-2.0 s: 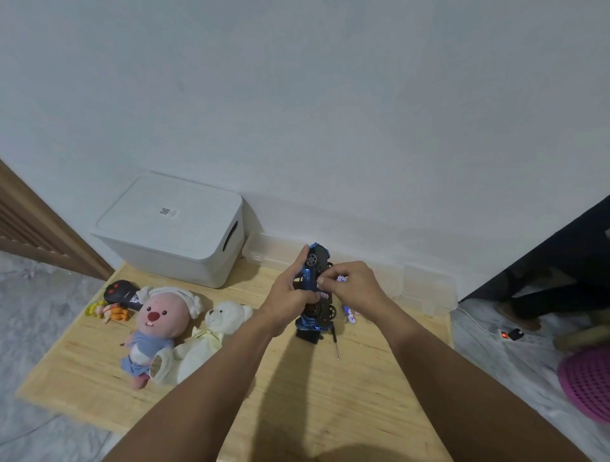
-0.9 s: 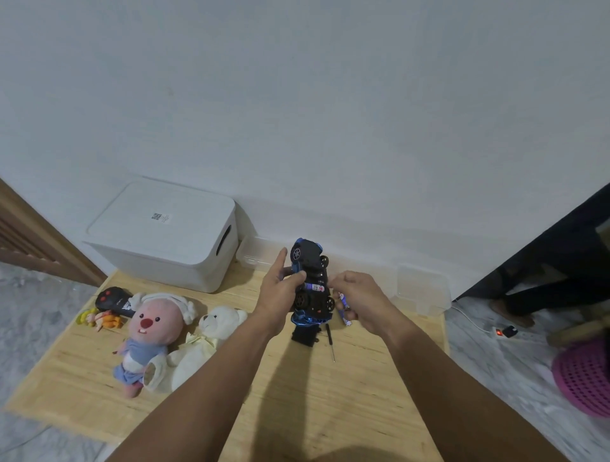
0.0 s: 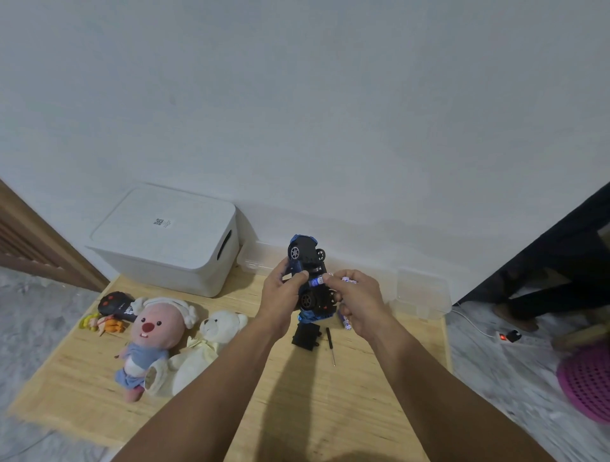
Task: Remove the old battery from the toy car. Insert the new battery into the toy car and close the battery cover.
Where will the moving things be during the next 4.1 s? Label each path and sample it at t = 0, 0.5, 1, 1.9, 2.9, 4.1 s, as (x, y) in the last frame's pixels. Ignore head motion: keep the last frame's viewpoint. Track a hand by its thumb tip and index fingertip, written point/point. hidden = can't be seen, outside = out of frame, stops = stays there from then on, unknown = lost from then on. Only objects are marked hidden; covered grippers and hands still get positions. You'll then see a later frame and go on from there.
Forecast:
blue toy car: (311, 278) (310, 277) (305, 282) (287, 314) (282, 336) (292, 330)
bunch of blue-and-white batteries: (321, 280) (364, 278) (370, 308) (348, 324) (419, 344) (406, 292)
left hand: (306, 274)/(310, 257) (300, 272)/(303, 255) (293, 273)/(301, 264) (292, 309)/(283, 286) (332, 334)/(319, 309) (415, 318)/(416, 285)
right hand: (324, 278)/(332, 280) (358, 263)/(352, 261) (359, 293)/(350, 285) (340, 308)/(333, 307) (421, 329)/(421, 327) (454, 303)/(452, 297)

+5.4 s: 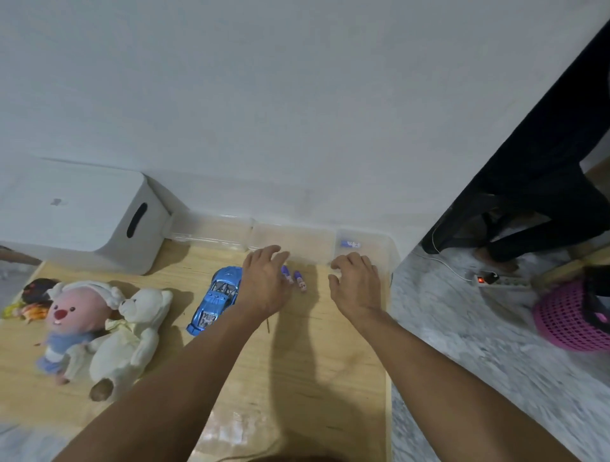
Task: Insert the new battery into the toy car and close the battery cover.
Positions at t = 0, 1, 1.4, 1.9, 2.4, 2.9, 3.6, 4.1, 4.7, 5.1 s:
blue toy car: (216, 300) (213, 276) (209, 249) (218, 240) (213, 246) (218, 249) (216, 268) (224, 258) (228, 259) (234, 261)
blue-and-white AA battery: (299, 281) (294, 272) (243, 231) (230, 221) (236, 226) (236, 230) (221, 254) (228, 246) (234, 247) (235, 247)
blue-and-white AA battery: (287, 274) (287, 274) (287, 274) (287, 274) (287, 274) (287, 274) (287, 274) (289, 271) (290, 259) (240, 247)
left hand: (283, 278)/(285, 252) (213, 269)/(206, 258) (202, 231)/(223, 239) (206, 226)/(226, 215) (207, 214)/(219, 222) (205, 215)/(230, 220) (200, 241)/(216, 233) (211, 240)/(220, 224) (221, 246)/(224, 222) (227, 248)/(232, 218)
right hand: (335, 282)/(335, 272) (299, 271)/(293, 271) (252, 232)/(257, 227) (234, 218)/(240, 219) (255, 234)/(250, 225) (256, 238)/(248, 229) (297, 281)/(288, 275) (293, 280)/(290, 273) (294, 255)/(291, 247) (241, 246)/(240, 245)

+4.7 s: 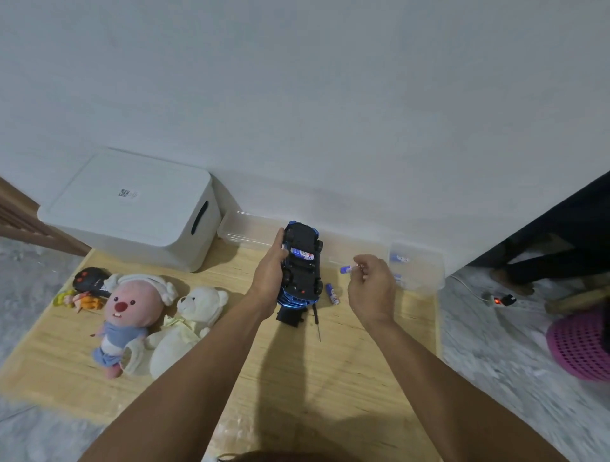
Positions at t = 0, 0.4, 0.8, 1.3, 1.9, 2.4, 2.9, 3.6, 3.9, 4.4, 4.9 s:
blue toy car: (300, 266) (309, 269) (305, 269) (306, 265) (308, 267) (288, 271) (283, 269) (297, 274) (299, 273) (302, 270) (280, 281)
blue-and-white AA battery: (302, 254) (304, 254) (306, 254) (308, 254) (297, 256) (289, 258) (284, 256) (299, 262) (301, 261) (305, 257) (277, 268)
blue-and-white AA battery: (348, 270) (308, 255) (308, 257) (309, 261) (310, 262) (291, 266) (284, 264) (297, 269) (303, 268) (308, 266) (282, 275)
blue-and-white AA battery: (332, 293) (332, 293) (332, 293) (332, 293) (332, 293) (332, 293) (332, 295) (304, 276) (304, 275) (308, 273) (283, 282)
left hand: (292, 252)/(300, 229) (301, 255)/(311, 226) (300, 251)/(312, 231) (306, 257)/(294, 225) (307, 255)/(300, 227) (285, 265)/(275, 235) (274, 256)/(276, 232) (292, 264)/(287, 236) (297, 270)/(286, 237) (303, 264)/(289, 232) (277, 276)/(262, 247)
right hand: (359, 266)/(355, 258) (318, 255)/(316, 254) (306, 260)/(307, 248) (313, 264)/(326, 253) (313, 250)/(328, 255) (337, 269)/(337, 268) (339, 302)/(340, 297) (315, 278)/(305, 268) (320, 277)/(313, 270) (331, 294)/(317, 271) (328, 295)/(322, 283)

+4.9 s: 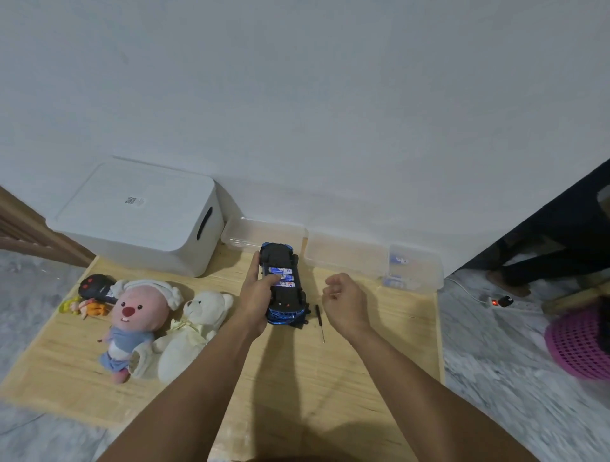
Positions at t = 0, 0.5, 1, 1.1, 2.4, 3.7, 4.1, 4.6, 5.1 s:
blue toy car: (283, 284) (249, 276) (259, 275) (265, 276) (304, 280) (287, 288) (271, 290) (267, 295) (275, 296)
black battery cover: (299, 323) (285, 310) (289, 266) (289, 264) (309, 278) (288, 286) (271, 284) (267, 288) (274, 290)
small black screwdriver: (319, 321) (319, 321) (319, 321) (319, 321) (319, 321) (319, 321) (320, 325) (339, 334) hidden
blue-and-white AA battery: (280, 271) (249, 263) (260, 264) (266, 264) hidden hidden hidden hidden hidden
blue-and-white AA battery: (285, 277) (251, 270) (260, 270) (266, 271) hidden hidden hidden hidden hidden
blue-and-white AA battery: (286, 284) (249, 276) (259, 277) (265, 279) hidden hidden hidden hidden hidden
left hand: (281, 279)/(265, 251) (245, 266)/(236, 242) (247, 261)/(251, 241) (253, 260)/(258, 240) (294, 247)/(304, 242) (286, 279)/(273, 249) (269, 280)/(257, 255) (264, 286)/(253, 262) (272, 286)/(261, 263)
right hand: (330, 296)/(324, 285) (290, 318)/(300, 297) (311, 261)/(303, 252) (312, 257)/(300, 245) (318, 256)/(302, 253) (328, 275)/(318, 270) (316, 307)/(317, 302) (324, 309)/(320, 311) (319, 320)/(314, 325)

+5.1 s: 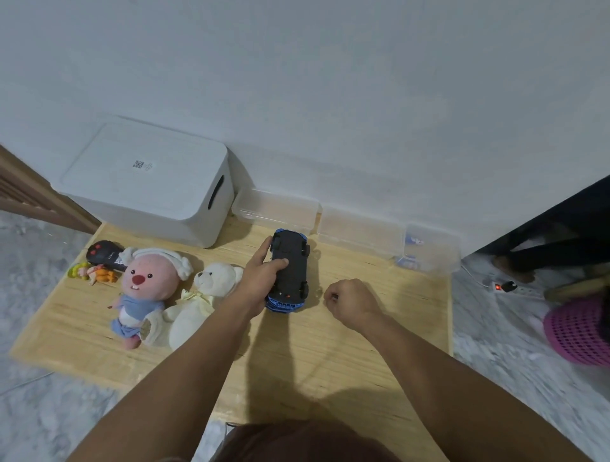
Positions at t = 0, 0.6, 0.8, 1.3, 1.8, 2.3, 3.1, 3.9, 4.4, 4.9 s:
blue toy car: (288, 271) (292, 267) (297, 264) (307, 260) (316, 265) (330, 268) (340, 261) stops
black battery cover: (291, 265) (294, 261) (300, 258) (310, 255) (319, 258) (333, 260) (343, 255) (341, 251) stops
left hand: (286, 261)/(274, 237) (290, 258)/(278, 227) (294, 254)/(286, 222) (305, 250)/(298, 216) (317, 254)/(312, 217) (328, 256)/(321, 218) (337, 252)/(328, 214) (338, 241)/(321, 206) stops
right hand: (331, 297)/(326, 302) (337, 268)/(330, 272) (330, 241)/(323, 244) (324, 239)/(321, 240) (336, 242)/(331, 243) (347, 245)/(342, 249) (356, 248)/(349, 240) (374, 215)/(377, 210) (368, 213)/(371, 210) (362, 214)/(362, 210)

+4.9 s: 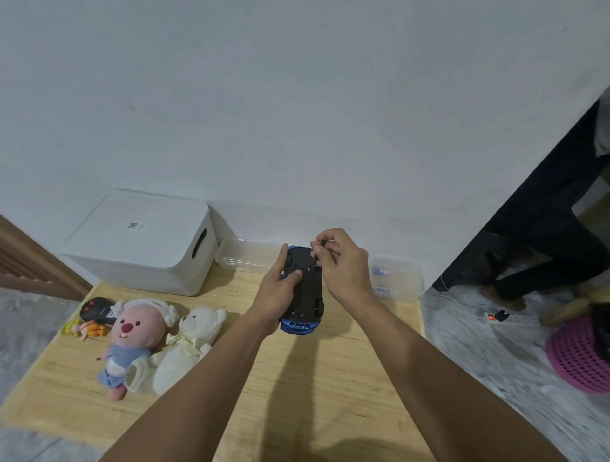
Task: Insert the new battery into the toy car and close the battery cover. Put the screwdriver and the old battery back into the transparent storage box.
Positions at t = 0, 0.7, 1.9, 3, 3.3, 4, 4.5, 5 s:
blue toy car: (302, 290) (302, 291) (299, 294) (276, 328) (278, 334) stops
small black screwdriver: (320, 244) (322, 244) (321, 249) (292, 320) (303, 315) (328, 304) (326, 301) (285, 281)
left hand: (300, 273)/(288, 245) (299, 273)/(288, 246) (294, 276)/(284, 249) (269, 307)/(281, 301) (275, 312)/(275, 303) (286, 254)/(288, 271) (282, 252)/(284, 272) (252, 240)/(252, 260)
right hand: (317, 246)/(315, 243) (319, 246)/(313, 233) (321, 238)/(323, 243) (289, 327)/(283, 327) (296, 337)/(291, 344) (325, 289)/(322, 280) (323, 283)/(321, 279) (282, 275)/(280, 272)

